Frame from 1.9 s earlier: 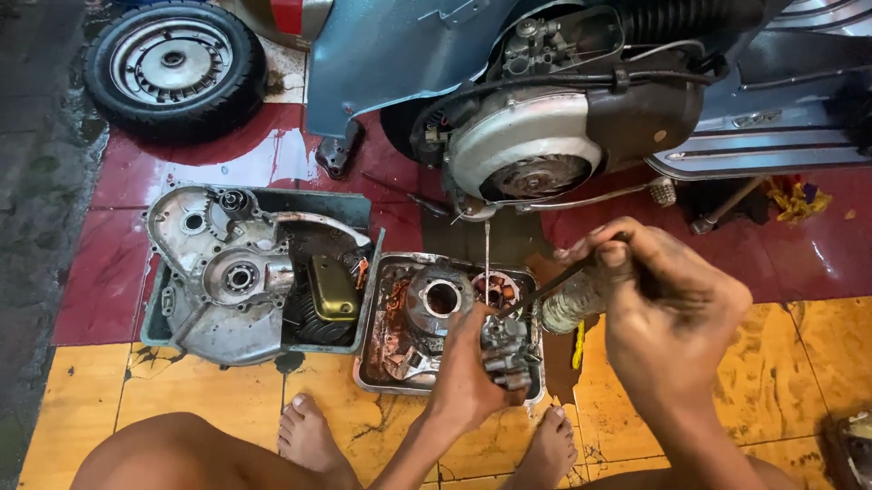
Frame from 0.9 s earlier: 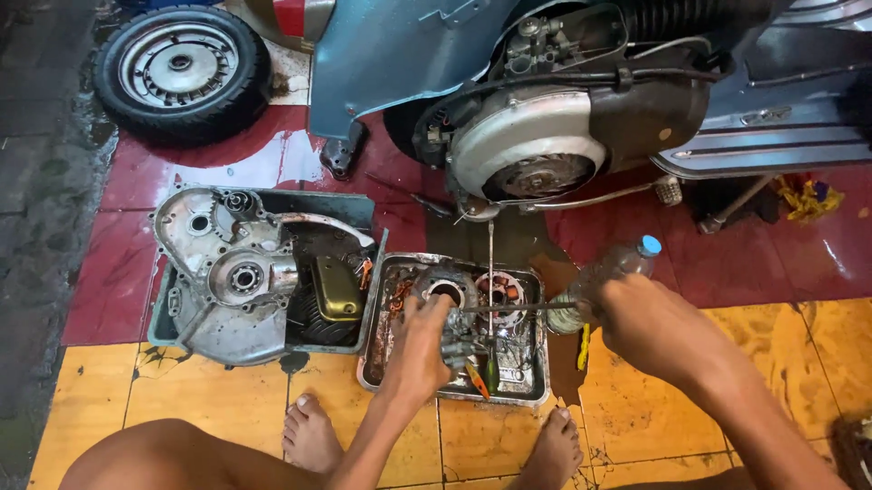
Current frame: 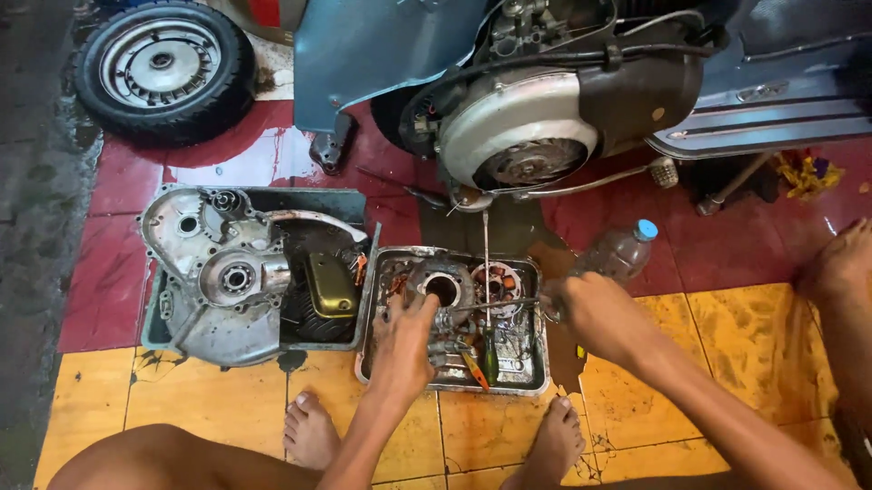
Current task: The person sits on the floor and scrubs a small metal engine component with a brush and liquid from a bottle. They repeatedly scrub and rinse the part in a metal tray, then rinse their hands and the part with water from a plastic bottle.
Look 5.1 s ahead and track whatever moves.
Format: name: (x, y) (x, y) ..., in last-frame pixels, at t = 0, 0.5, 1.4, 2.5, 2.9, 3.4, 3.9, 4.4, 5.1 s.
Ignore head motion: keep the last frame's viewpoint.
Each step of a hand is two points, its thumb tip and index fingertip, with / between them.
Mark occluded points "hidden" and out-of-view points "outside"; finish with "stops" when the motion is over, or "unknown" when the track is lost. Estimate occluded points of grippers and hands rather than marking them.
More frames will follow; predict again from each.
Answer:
small grey metal carburetor: (443, 336) (433, 341) (449, 342) (463, 345) (460, 343) stops
thin metal wrench: (515, 304) (503, 295) (517, 306) (534, 296) (530, 303) (528, 307) (513, 299) (501, 295) (508, 300)
left hand: (423, 370)/(438, 314) (461, 364)/(437, 309) (417, 375)/(441, 322) (455, 374)/(464, 314) (448, 372)/(461, 318) (433, 371)/(459, 307) (448, 375)/(452, 318) (441, 376)/(452, 317) (455, 387)/(455, 322)
right hand: (561, 320)/(559, 322) (550, 294)/(537, 287) (592, 321)/(539, 306) (567, 302)/(555, 294) (564, 307)/(547, 297) (572, 311)/(559, 326) (550, 289)/(533, 303) (536, 303)/(506, 279) (530, 296)/(519, 297)

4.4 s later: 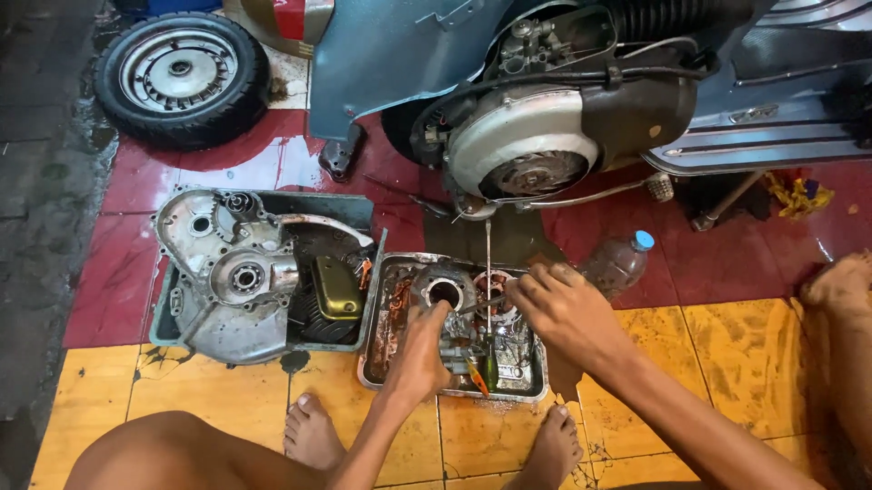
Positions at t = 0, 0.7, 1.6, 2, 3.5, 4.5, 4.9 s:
thin metal wrench: (504, 298) (512, 301) (520, 316) (506, 318) hidden (564, 334) (564, 329)
left hand: (444, 375)/(456, 318) (458, 386)/(459, 323) (441, 369)/(463, 320) (436, 372)/(462, 320) (418, 370)/(472, 337) (417, 362)/(465, 316) (411, 365)/(464, 320)
right hand: (538, 306)/(509, 283) (533, 298)/(522, 298) (544, 333)/(529, 334) (531, 330)/(515, 323) (503, 347)/(519, 367) (512, 339)/(512, 352) (502, 340)/(496, 360)

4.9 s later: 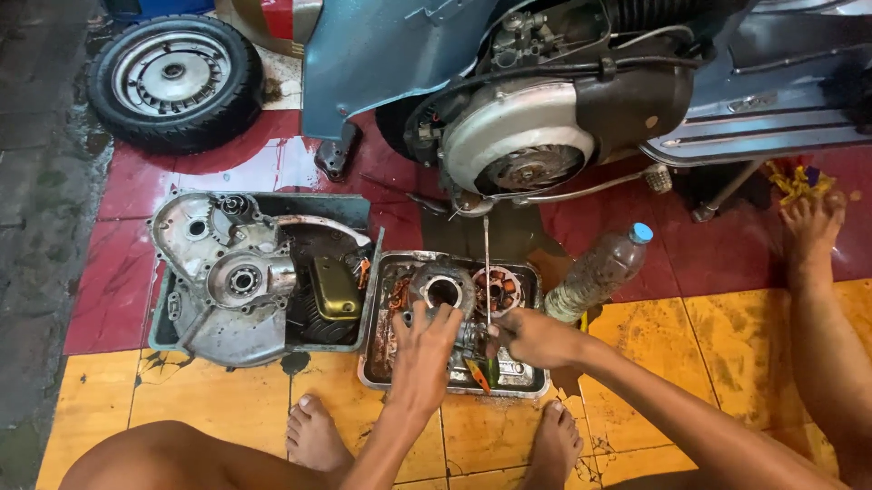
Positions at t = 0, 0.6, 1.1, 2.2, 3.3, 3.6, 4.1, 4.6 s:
thin metal wrench: (560, 326) (560, 319) hidden (566, 334) (569, 321) (527, 330) (537, 345) (541, 361)
left hand: (408, 366)/(460, 319) (447, 388)/(456, 321) (410, 355)/(464, 320) (412, 376)/(466, 320) (439, 382)/(462, 322) (418, 365)/(467, 322) (419, 363)/(468, 327) (412, 355)/(462, 325)
right hand: (498, 339)/(492, 359) (506, 332)/(487, 313) (489, 329)/(499, 349) (524, 346)/(514, 351) (546, 349)/(498, 334) (509, 334)/(509, 355) (519, 349)/(530, 369) (511, 354)/(528, 379)

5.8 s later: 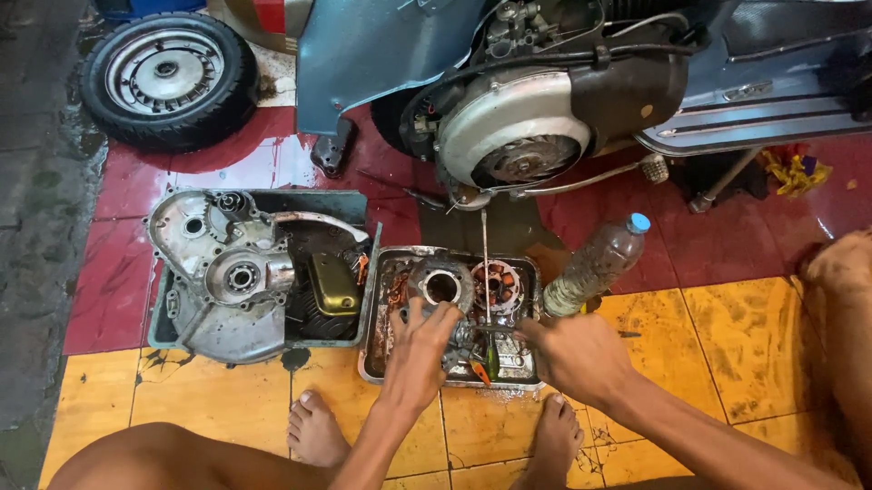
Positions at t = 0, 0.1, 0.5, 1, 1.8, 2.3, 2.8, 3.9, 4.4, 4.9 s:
thin metal wrench: (559, 331) (558, 332) (542, 348) (559, 334) (539, 344) (555, 339) (562, 336) (574, 337) (575, 321) (549, 336)
left hand: (411, 365)/(461, 322) (417, 366)/(462, 321) (419, 352)/(468, 321) (413, 358)/(461, 319) (419, 354)/(460, 321) (438, 349)/(461, 318) (448, 354)/(461, 320) (435, 358)/(467, 322) (453, 363)/(469, 322) (445, 353)/(471, 322)
right hand: (548, 342)/(535, 340) (535, 341)/(526, 323) (525, 352)/(524, 367) (544, 346)/(541, 359) (522, 349)/(516, 361) (533, 349)/(534, 361) (537, 351)/(530, 347) (541, 339)/(530, 323) (534, 334)/(532, 330) (539, 337)/(537, 367)

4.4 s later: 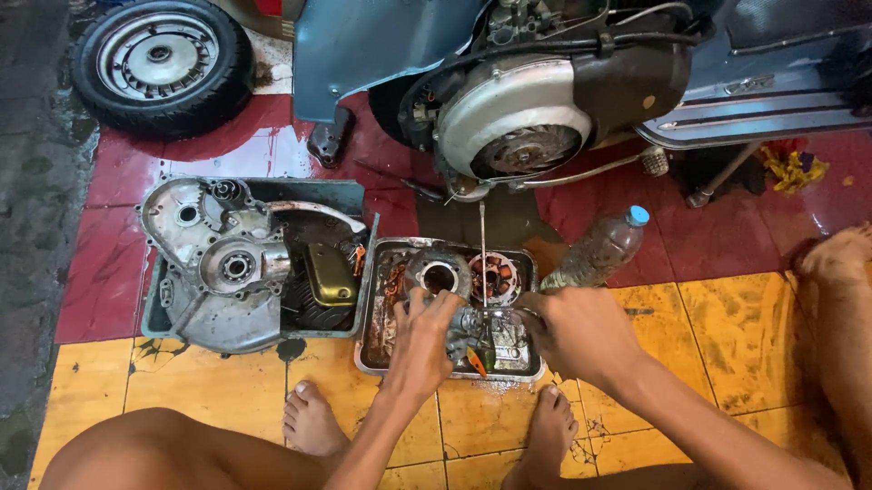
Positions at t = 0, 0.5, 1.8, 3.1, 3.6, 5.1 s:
thin metal wrench: (570, 312) (544, 327) (549, 319) (506, 297) (514, 303) (521, 297)
left hand: (447, 353)/(464, 313) (439, 344)/(465, 312) (439, 356)/(473, 307) (481, 355)/(463, 300) (505, 360)/(471, 302) (515, 364)/(474, 299)
right hand: (529, 324)/(526, 321) (534, 328)/(531, 358) (534, 333)/(492, 317) (492, 320)/(479, 300) (501, 326)/(479, 302) (502, 315)/(481, 293)

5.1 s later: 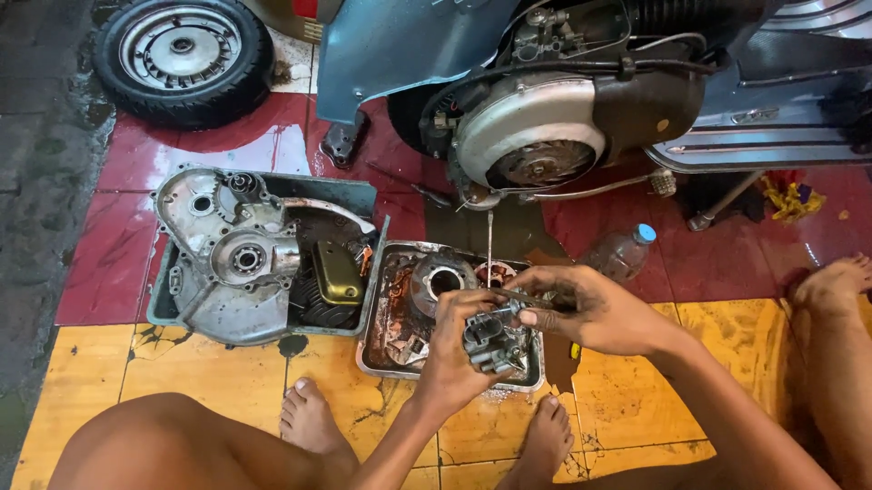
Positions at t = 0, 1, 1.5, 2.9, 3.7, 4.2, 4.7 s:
small grey metal carburetor: (492, 339) (463, 274) (447, 275) (441, 354) (380, 360) (386, 351) (391, 350)
thin metal wrench: (537, 302) (527, 245) (541, 248) (466, 341) hidden hidden hidden
small metal carburetor cap: (515, 313) (504, 252) (531, 258) (494, 348) hidden hidden hidden
left hand: (523, 369)/(488, 302) (504, 310)/(453, 248) (490, 294)/(438, 257) (471, 360)/(427, 338) (408, 362)/(363, 357) (416, 352)/(367, 345) (406, 351)/(376, 343)
right hand: (519, 318)/(497, 297) (517, 276)/(495, 260) (534, 274)/(516, 258) (482, 358)/(480, 339) (424, 360)/(402, 337) (410, 357)/(398, 328) (450, 372)/(421, 346)

